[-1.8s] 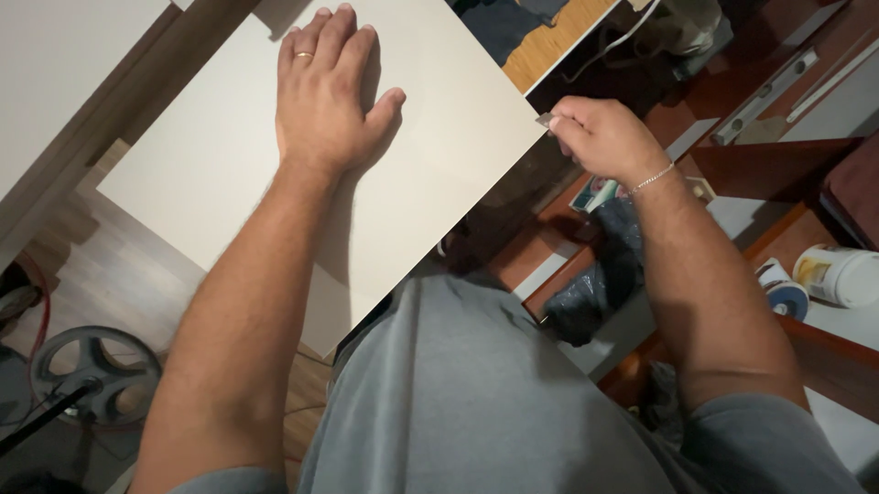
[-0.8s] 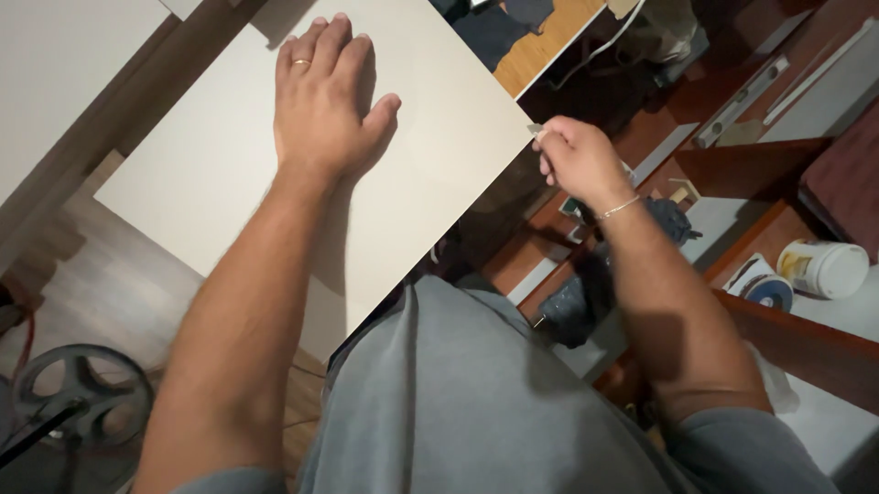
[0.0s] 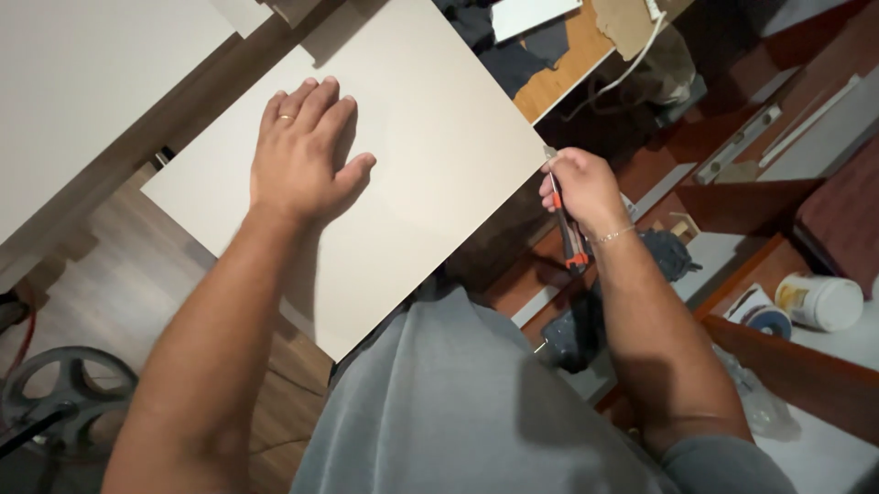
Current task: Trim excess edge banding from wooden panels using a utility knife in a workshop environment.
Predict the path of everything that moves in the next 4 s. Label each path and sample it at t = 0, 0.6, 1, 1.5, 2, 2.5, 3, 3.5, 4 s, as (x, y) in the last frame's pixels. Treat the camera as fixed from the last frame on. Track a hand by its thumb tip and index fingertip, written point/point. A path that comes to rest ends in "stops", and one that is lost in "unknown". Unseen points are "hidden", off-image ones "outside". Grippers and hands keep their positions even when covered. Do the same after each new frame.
orange and black utility knife: (563, 213) (559, 221) (554, 218) (567, 209) (557, 215) (553, 218) (543, 227) (532, 238) (509, 260)
right hand: (558, 167)/(544, 175) (552, 170)/(538, 179) (557, 168)/(542, 174) (561, 159)/(551, 168) (556, 166)/(543, 176) (555, 170)/(539, 178) (543, 179)/(530, 188) (530, 190)/(517, 197) (508, 211)/(496, 219)

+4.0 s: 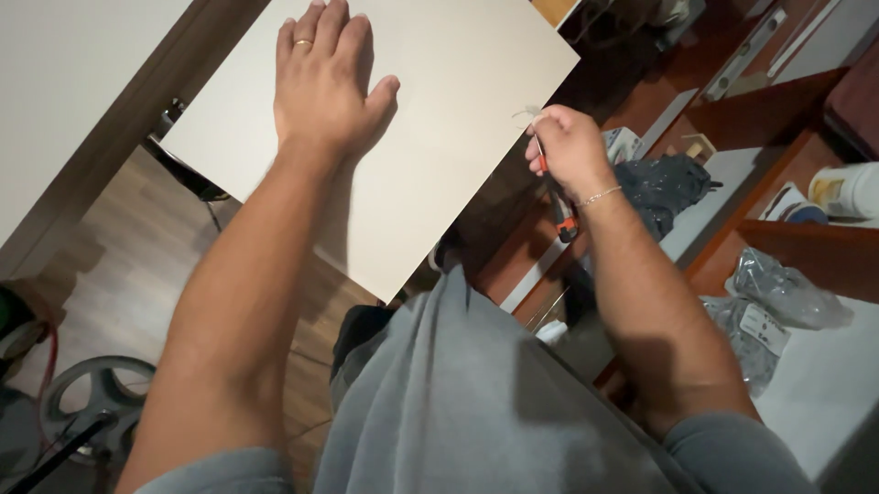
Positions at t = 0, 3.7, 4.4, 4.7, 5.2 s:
orange and black utility knife: (548, 178) hidden (600, 122) (597, 93) (596, 80)
right hand: (542, 125)/(530, 136) (510, 278)/(500, 261) (590, 74)/(573, 88) (582, 65)/(572, 82) (581, 61)/(575, 84)

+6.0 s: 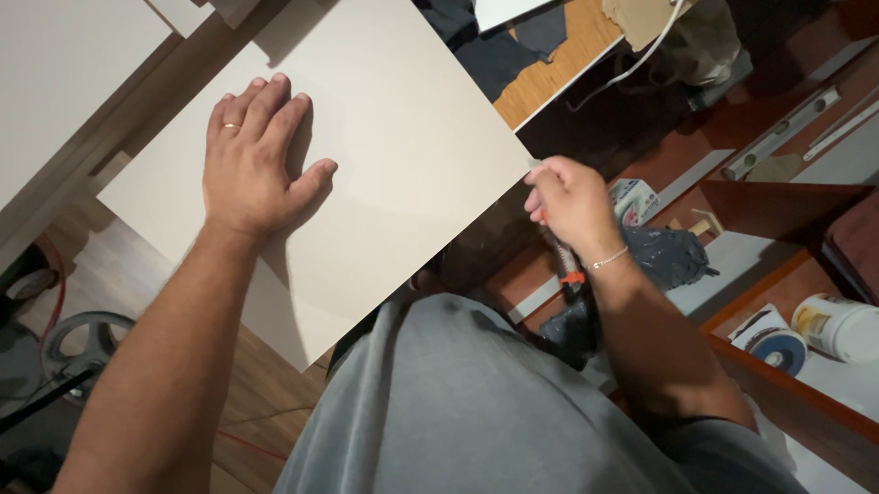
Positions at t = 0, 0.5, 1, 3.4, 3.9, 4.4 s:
orange and black utility knife: (552, 231) (544, 233) (499, 276) (393, 356) (341, 396) (362, 380)
right hand: (538, 180)/(522, 187) (534, 183)/(517, 190) (487, 220)/(472, 227) (385, 299)/(377, 306) (328, 356)/(320, 365) (352, 327)/(345, 338)

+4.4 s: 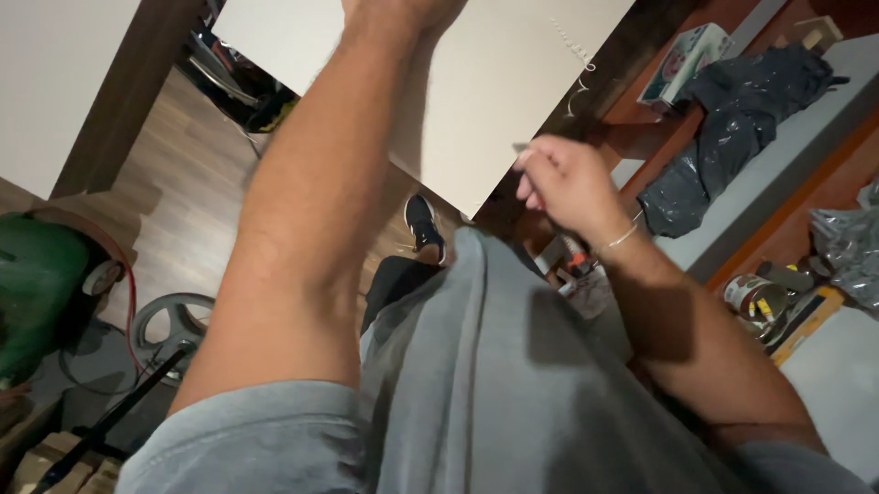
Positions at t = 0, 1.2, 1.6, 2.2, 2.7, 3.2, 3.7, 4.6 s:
orange and black utility knife: (549, 213) hidden (631, 181) (725, 41) outside outside outside outside
right hand: (527, 155)/(518, 172) (488, 255)/(477, 262) (612, 119)/(601, 70) outside outside outside outside outside

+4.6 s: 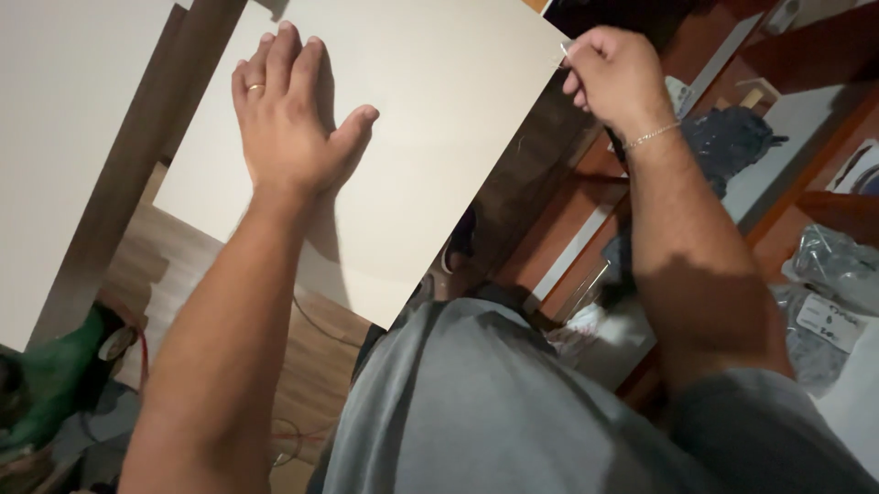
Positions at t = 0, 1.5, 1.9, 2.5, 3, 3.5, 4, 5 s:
orange and black utility knife: (597, 103) (417, 344) (404, 371) (467, 284) (519, 211) (613, 90) (610, 66) outside
right hand: (579, 54)/(562, 68) (408, 315)/(404, 316) (397, 352)/(394, 355) (497, 337)/(492, 333) (483, 208)/(478, 153) (579, 90)/(565, 53) (567, 79)/(561, 65) outside

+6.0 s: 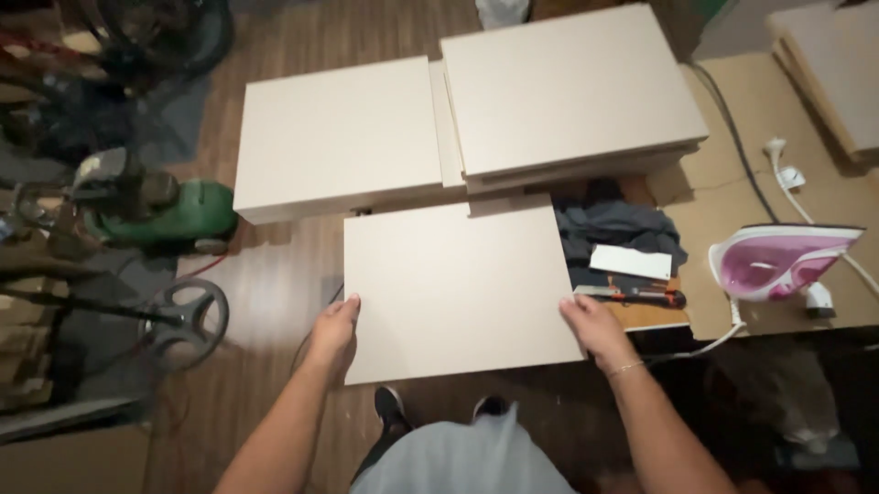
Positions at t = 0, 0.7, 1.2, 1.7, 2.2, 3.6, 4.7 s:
white laminated wooden panel: (457, 285) (411, 290) (370, 231) (316, 239) (344, 275) (453, 272) (453, 272)
orange and black utility knife: (635, 296) (635, 296) (635, 296) (635, 296) (635, 296) (643, 292) (577, 400)
left hand: (366, 296)/(368, 305) (317, 286)/(339, 300) (330, 311)/(339, 319) unknown
right hand: (560, 300)/(563, 299) (526, 359)/(499, 318) (383, 296)/(404, 270) (430, 286)/(407, 282) (486, 275)/(481, 282) (628, 304)/(637, 293) (557, 377)/(545, 381)

